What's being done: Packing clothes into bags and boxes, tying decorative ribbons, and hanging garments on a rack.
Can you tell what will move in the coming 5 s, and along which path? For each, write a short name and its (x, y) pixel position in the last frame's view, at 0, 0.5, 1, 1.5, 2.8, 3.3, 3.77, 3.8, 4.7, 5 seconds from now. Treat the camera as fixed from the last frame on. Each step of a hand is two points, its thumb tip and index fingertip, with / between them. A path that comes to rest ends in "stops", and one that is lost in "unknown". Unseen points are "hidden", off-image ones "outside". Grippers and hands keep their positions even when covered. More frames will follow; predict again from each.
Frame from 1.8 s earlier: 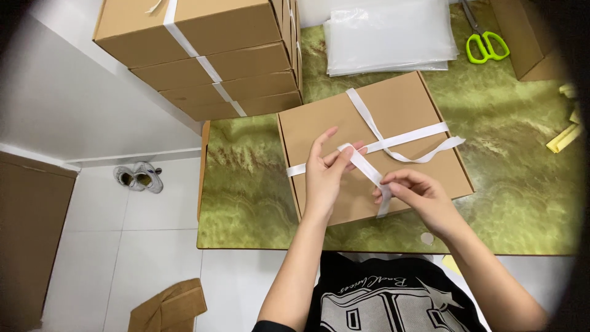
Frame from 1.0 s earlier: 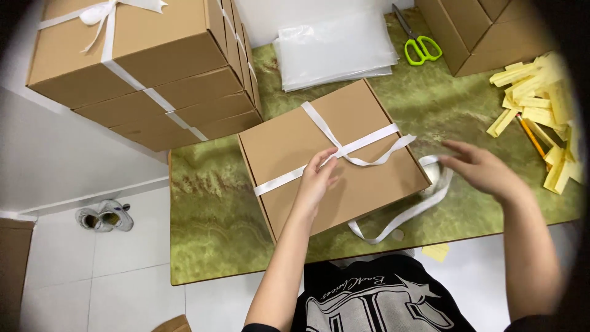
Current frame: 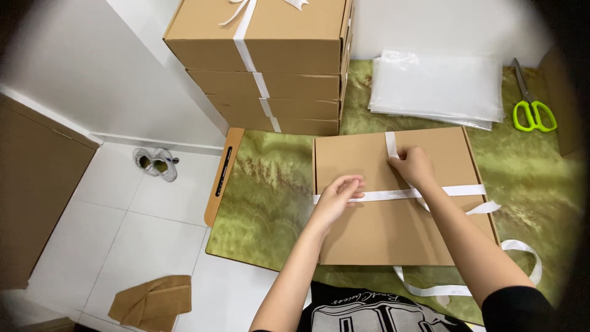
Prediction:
brown cardboard mailer box: (402, 196) (402, 196) (402, 196) (398, 196) (424, 199) (451, 234) (519, 281) (523, 277) (533, 210) (506, 194)
long white ribbon: (401, 193) (394, 176) (395, 187) (415, 189) (415, 189) (457, 185) (361, 164) (362, 164) (388, 207) (330, 230)
left hand: (358, 180)/(362, 177) (380, 167)/(386, 168) (400, 116)/(388, 98) (340, 188)/(323, 164) (361, 212)/(324, 184) (445, 192)/(436, 186) (347, 144)/(348, 146) (338, 144)/(339, 147) (386, 221)/(381, 214) (325, 245)/(321, 244)
right hand: (388, 159)/(395, 160) (384, 179)/(377, 188) (396, 232)/(385, 223) (478, 222)/(480, 209) (459, 231)/(447, 234) (533, 254)/(515, 254) outside outside outside/(559, 267) (540, 243)/(504, 249)

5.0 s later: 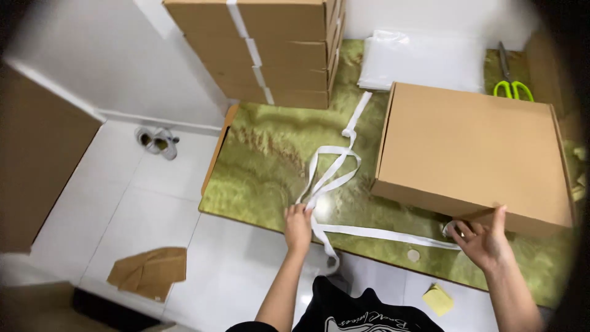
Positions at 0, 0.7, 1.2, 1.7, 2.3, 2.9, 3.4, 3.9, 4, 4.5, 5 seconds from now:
brown cardboard mailer box: (470, 152) (508, 232) stops
long white ribbon: (315, 194) (262, 312) outside outside outside outside outside outside outside outside outside
left hand: (311, 210)/(307, 209) outside (248, 331)/(247, 330) outside outside outside outside/(412, 282) (400, 289)/(403, 271) (396, 284)/(398, 265) (401, 298)/(404, 256) outside
right hand: (505, 205)/(476, 216) (419, 274)/(412, 269) (382, 282)/(375, 271) (372, 324)/(339, 283) (405, 326)/(399, 327) outside/(402, 326) outside/(428, 291) outside/(430, 276) outside/(449, 280) outside outside/(485, 294)

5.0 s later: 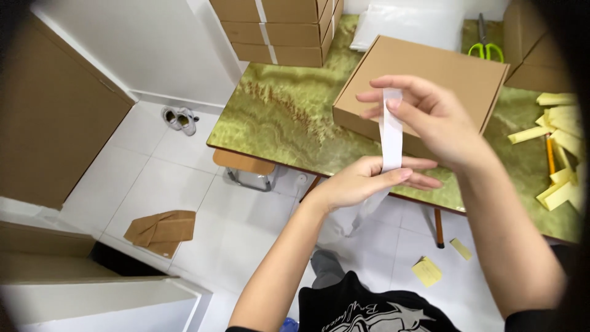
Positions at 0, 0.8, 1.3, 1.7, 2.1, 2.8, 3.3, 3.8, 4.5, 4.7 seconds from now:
long white ribbon: (392, 143) (374, 183) (419, 176) (399, 151) (391, 142) (338, 185) (326, 180) (376, 163) (459, 106) (483, 99)
left hand: (409, 171)/(436, 163) (313, 116)/(331, 99) (339, 158)/(373, 157) (393, 193)/(416, 181) (393, 207)/(414, 219) (336, 137)/(359, 126) (301, 120)/(323, 106) (382, 127)/(412, 122) (462, 36)/(495, 38) (501, 23)/(534, 31)
right hand: (389, 105)/(372, 87) (424, 235)/(426, 252) (425, 183)/(408, 170) (411, 143)/(388, 123) (408, 111)/(389, 85) (359, 189)/(334, 214) (348, 224)/(341, 220) (397, 195)/(383, 171) (434, 156)/(432, 175) (450, 163)/(458, 159)

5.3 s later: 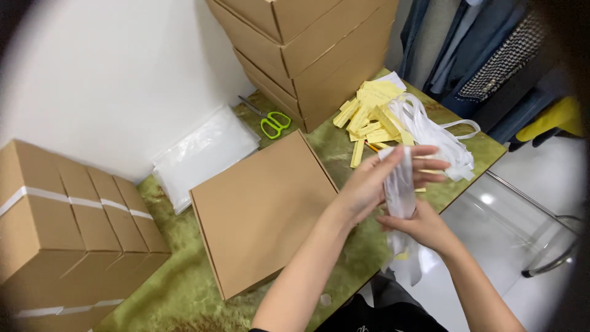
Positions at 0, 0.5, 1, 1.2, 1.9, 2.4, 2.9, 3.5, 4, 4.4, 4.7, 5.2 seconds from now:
brown cardboard mailer box: (265, 212) (265, 212) (265, 212) (265, 212) (265, 247) outside outside outside outside outside (179, 318) (182, 315)
long white ribbon: (400, 198) (432, 131) (422, 125) (422, 125) hidden hidden hidden hidden hidden hidden hidden hidden
left hand: (403, 147)/(436, 152) (409, 115)/(398, 114) (311, 140)/(309, 136) (270, 194)/(268, 189) (237, 317)/outside outside outside outside outside outside outside outside
right hand: (379, 225)/(380, 206) (446, 162)/(454, 160) (401, 140)/(405, 129) (353, 160)/(349, 153) (321, 205)/(312, 192) (283, 253)/(275, 245) (273, 253)/(277, 248) (283, 261)/(287, 261) (291, 277)/(281, 265) (283, 281)/(271, 269) (273, 288)/(258, 258) (281, 284)/(258, 261)

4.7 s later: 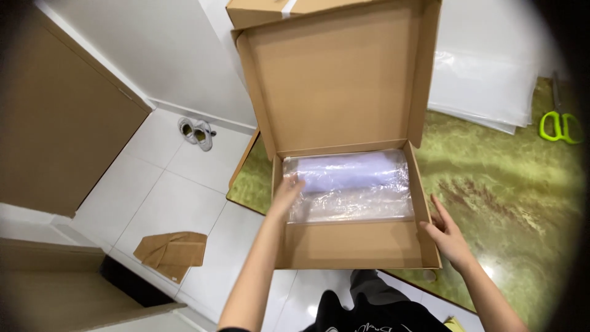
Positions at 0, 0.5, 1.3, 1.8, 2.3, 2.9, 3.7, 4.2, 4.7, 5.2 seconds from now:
clear plastic zip bag: (348, 189) (351, 191) (352, 195) (350, 217) (350, 229) (344, 224) (353, 222) (354, 226) (353, 239) (367, 246)
left hand: (307, 179)/(299, 174) (308, 190)/(286, 178) (302, 218)/(299, 213) (287, 277)/(287, 272) (278, 278)/(284, 281) (262, 280)/(269, 282) (355, 301)/(339, 267) (374, 283)/(376, 273) (370, 298)/(367, 303) (373, 315)/(385, 319)
right hand: (421, 224)/(431, 194) (424, 228)/(429, 196) (406, 218)/(412, 189) (291, 271)/(285, 262) (287, 285)/(290, 281) (383, 251)/(384, 245) (465, 261)/(463, 255) (449, 281)/(447, 272) (452, 289)/(450, 289) (486, 284)/(485, 274)

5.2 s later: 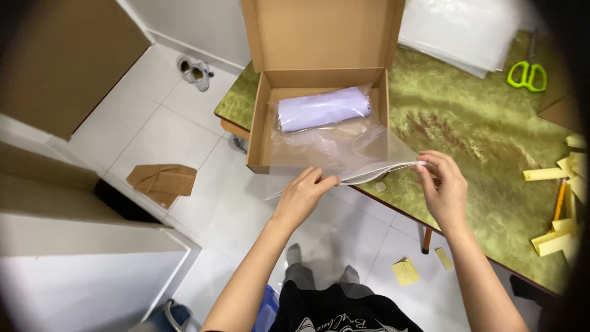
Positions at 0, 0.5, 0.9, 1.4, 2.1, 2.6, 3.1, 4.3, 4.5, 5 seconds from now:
clear plastic zip bag: (332, 148) (326, 139) (323, 150) (337, 150) (349, 163) (340, 122) (323, 110) (309, 110) (305, 108) (340, 116)
rolled lavender garment: (324, 109) (324, 109) (324, 109) (324, 109) (324, 116) (303, 79) (294, 87) (331, 108) (326, 109) (377, 113)
left hand: (324, 183)/(332, 185) (327, 179)/(334, 170) (294, 165)/(323, 139) (308, 195)/(330, 173) (270, 122)/(276, 118) (251, 88)/(247, 98) (213, 77)/(225, 73) (206, 103)/(216, 106) (198, 51)/(216, 57) (227, 36)/(232, 39)
right hand: (419, 167)/(419, 158) (353, 193)/(350, 182) (362, 203)/(356, 192) (335, 154)/(340, 151) (313, 111)/(329, 124) (309, 87)/(310, 86) (298, 90)/(318, 90) (351, 112)/(351, 106) (348, 112)/(349, 113) (353, 118)/(354, 117)

